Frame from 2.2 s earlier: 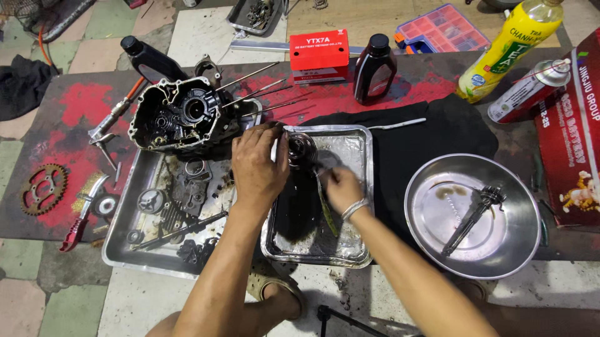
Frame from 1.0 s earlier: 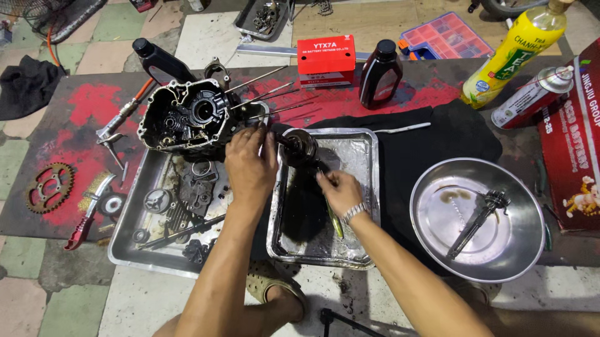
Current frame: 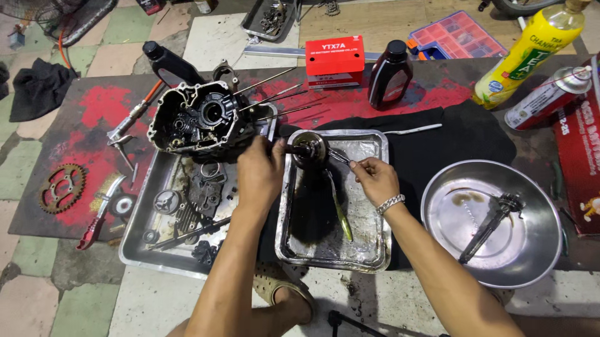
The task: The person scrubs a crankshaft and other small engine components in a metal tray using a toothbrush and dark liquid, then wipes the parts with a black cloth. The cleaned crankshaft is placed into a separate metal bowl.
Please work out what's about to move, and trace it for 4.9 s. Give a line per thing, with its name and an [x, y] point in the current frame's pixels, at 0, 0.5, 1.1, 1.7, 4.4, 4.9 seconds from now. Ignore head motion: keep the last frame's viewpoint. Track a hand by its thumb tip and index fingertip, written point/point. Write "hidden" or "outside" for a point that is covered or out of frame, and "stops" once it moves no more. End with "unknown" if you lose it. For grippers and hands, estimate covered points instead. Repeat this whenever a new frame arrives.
crankshaft with connecting rod: [308, 150] [306, 152] [294, 154] [298, 176] hidden [421, 217]
left hand: [282, 138]/[270, 147] [285, 143]/[276, 158] [263, 143]/[256, 160] [262, 146]/[255, 159] [293, 166]/[287, 173] [369, 233]/[353, 251]
right hand: [351, 163]/[355, 169] [355, 165]/[360, 172] [342, 147]/[355, 151] [358, 140]/[369, 151] unknown

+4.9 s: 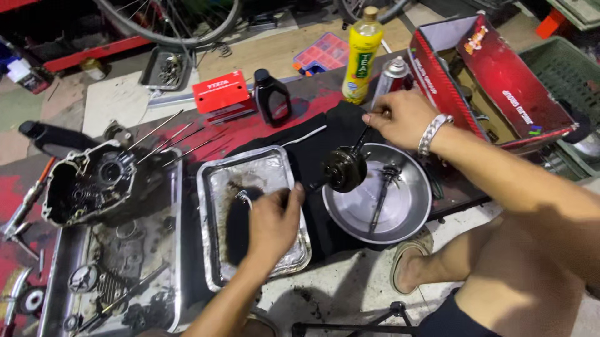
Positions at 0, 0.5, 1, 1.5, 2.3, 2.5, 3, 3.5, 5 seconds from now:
crankshaft with connecting rod: [344, 169] [358, 170] [419, 181] [421, 181] [447, 205] stops
black wiping cloth: hidden hidden hidden hidden outside outside outside [564, 120] outside
left hand: [299, 187]/[292, 207] [354, 235]/[350, 236] [381, 231]/[371, 228] [328, 165]/[366, 177] [316, 218]/[306, 192] [276, 248]/[263, 226] [277, 241]/[264, 218] [298, 243]/[287, 216] [382, 249]/[409, 224]
right hand: [365, 121]/[379, 120] [357, 153]/[364, 147] [441, 175]/[439, 159] [410, 172]/[406, 148] [466, 144]/[460, 108] [560, 109]/[562, 73] [455, 191]/[465, 176] [488, 150]/[498, 133] [404, 210]/[407, 220]

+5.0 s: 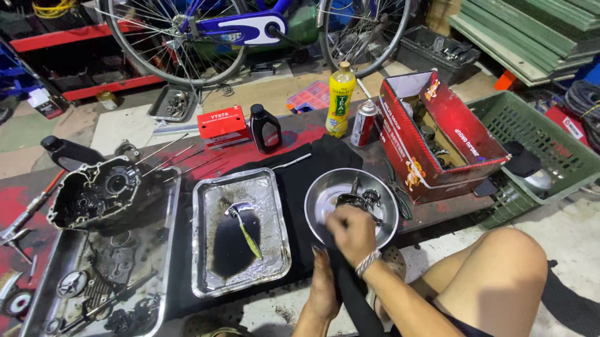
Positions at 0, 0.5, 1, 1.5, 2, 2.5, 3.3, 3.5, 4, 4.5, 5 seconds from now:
black wiping cloth: [352, 286] [356, 274] [376, 272] [317, 280] [338, 278] [305, 265] [337, 233] [307, 274] [309, 286] [333, 268] [322, 277]
left hand: [314, 249]/[341, 229] [338, 247]/[356, 244] [343, 268]/[344, 242] [315, 234]/[275, 211] [309, 265]/[294, 197] [280, 246]/[293, 195] [240, 247]/[275, 196] [244, 242]/[282, 193] [273, 242]/[298, 196] [353, 288]/[324, 219] [314, 234]/[289, 207]
right hand: [329, 212]/[334, 222] [325, 243]/[337, 242] [354, 207]/[349, 210] [311, 237]/[319, 215] [336, 204]/[323, 200] [307, 193]/[303, 203] [341, 177]/[334, 180] [324, 193]/[323, 188] [317, 208]/[318, 190] [300, 210]/[308, 216] [315, 231]/[305, 232]

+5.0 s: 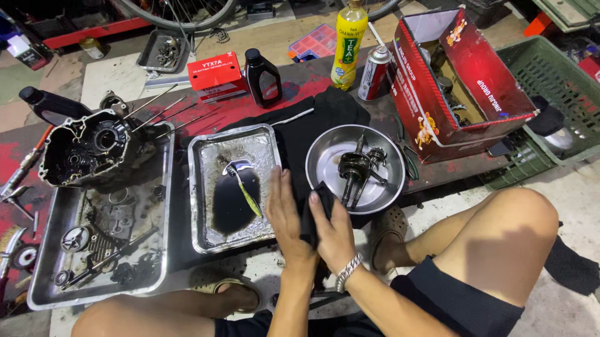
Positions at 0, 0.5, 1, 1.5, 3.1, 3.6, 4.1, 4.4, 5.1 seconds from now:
black wiping cloth: [316, 212] [337, 193] [254, 202] [259, 195] hidden hidden hidden hidden hidden
left hand: [314, 198]/[289, 172] [332, 212]/[322, 181] [253, 194]/[260, 188] [257, 185]/[269, 191] [355, 225]/[346, 216] [344, 234]/[337, 228] [304, 279]/[301, 275] [279, 294]/[276, 289] [126, 249]/[125, 248]
right hand: [316, 198]/[307, 200] [337, 171]/[303, 178] [325, 215]/[296, 192] [295, 287]/[266, 246] unknown

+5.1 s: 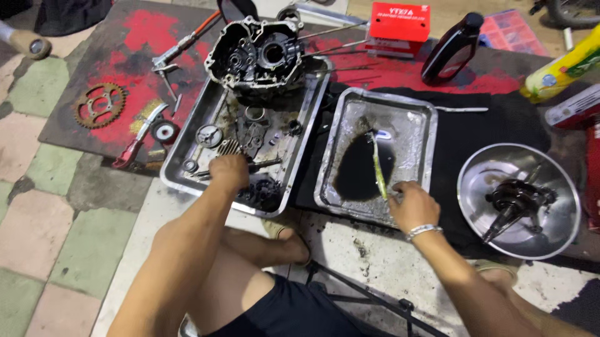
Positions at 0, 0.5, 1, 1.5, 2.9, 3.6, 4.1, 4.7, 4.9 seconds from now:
green and white toothbrush: [378, 167] [379, 160] [390, 204] [390, 191] [374, 189] [376, 189] [381, 200] [376, 195] [374, 188]
small oily black engine part: [246, 192] [246, 185] [353, 179] [358, 179] [351, 182] [352, 183] [353, 183] [353, 176] [350, 177]
left hand: [239, 173]/[237, 170] [247, 178]/[237, 170] [358, 192]/[355, 175] [359, 186]/[356, 173] [356, 183]/[357, 171] stops
right hand: [389, 197]/[394, 189] [382, 188]/[388, 181] [397, 223]/[410, 216] [396, 212]/[398, 193] [376, 213]/[379, 196] [380, 215]/[382, 199] [381, 222]/[384, 201] [378, 220]/[378, 200] [375, 214]/[375, 198]

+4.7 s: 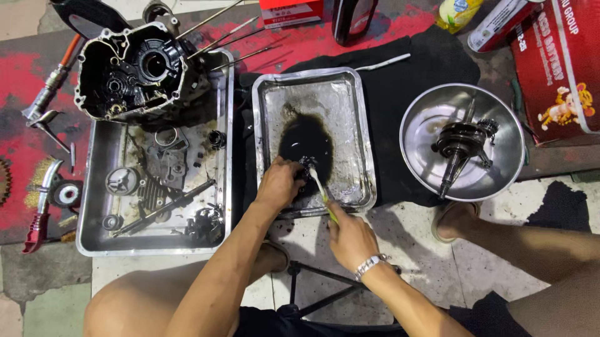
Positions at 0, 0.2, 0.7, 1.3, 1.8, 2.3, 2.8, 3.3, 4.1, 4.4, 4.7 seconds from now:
green and white toothbrush: [323, 195] [320, 187] [325, 197] [321, 192] [325, 195] [320, 190] [324, 208] [329, 195] [329, 197] [328, 199] [325, 207]
small oily black engine part: [304, 169] [301, 171] [302, 175] [302, 174] [303, 176] [304, 178] [307, 179] stops
left hand: [301, 183]/[300, 167] [301, 183]/[300, 169] [301, 184]/[299, 170] [301, 183]/[297, 172] [306, 185]/[297, 171] [308, 189]/[300, 171] stops
right hand: [334, 220]/[328, 198] [329, 215]/[325, 195] [330, 219]/[328, 196] [333, 222]/[328, 198] [335, 224]/[332, 204] [330, 220]/[327, 198] [332, 236]/[330, 212] [336, 223]/[332, 202] [333, 224]/[332, 203] [333, 226]/[333, 206] [331, 233]/[329, 209]

